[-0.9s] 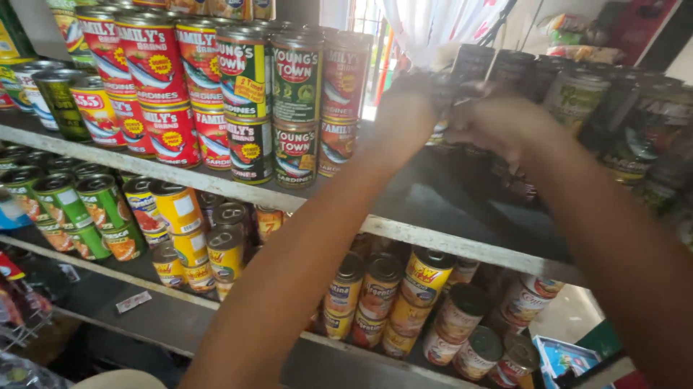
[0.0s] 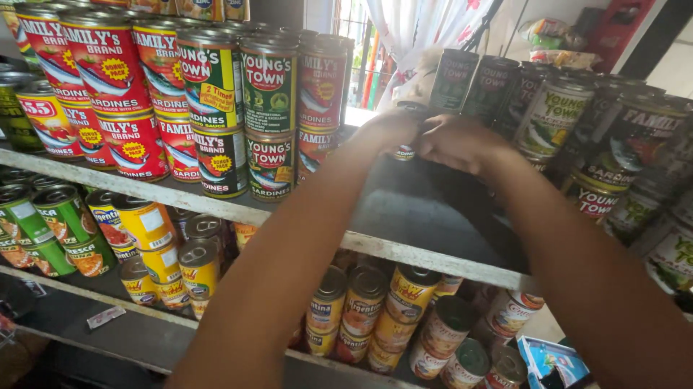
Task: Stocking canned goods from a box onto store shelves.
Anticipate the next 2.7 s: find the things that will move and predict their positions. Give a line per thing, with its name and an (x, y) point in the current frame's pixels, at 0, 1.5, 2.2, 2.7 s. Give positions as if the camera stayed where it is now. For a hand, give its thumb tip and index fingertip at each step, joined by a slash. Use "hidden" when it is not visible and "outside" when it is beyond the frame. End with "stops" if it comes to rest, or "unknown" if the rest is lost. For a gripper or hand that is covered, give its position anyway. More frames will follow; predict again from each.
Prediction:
left hand: (409, 137)/(411, 134) (367, 126)/(352, 90) outside outside
right hand: (423, 150)/(420, 148) (427, 146)/(412, 121) outside outside

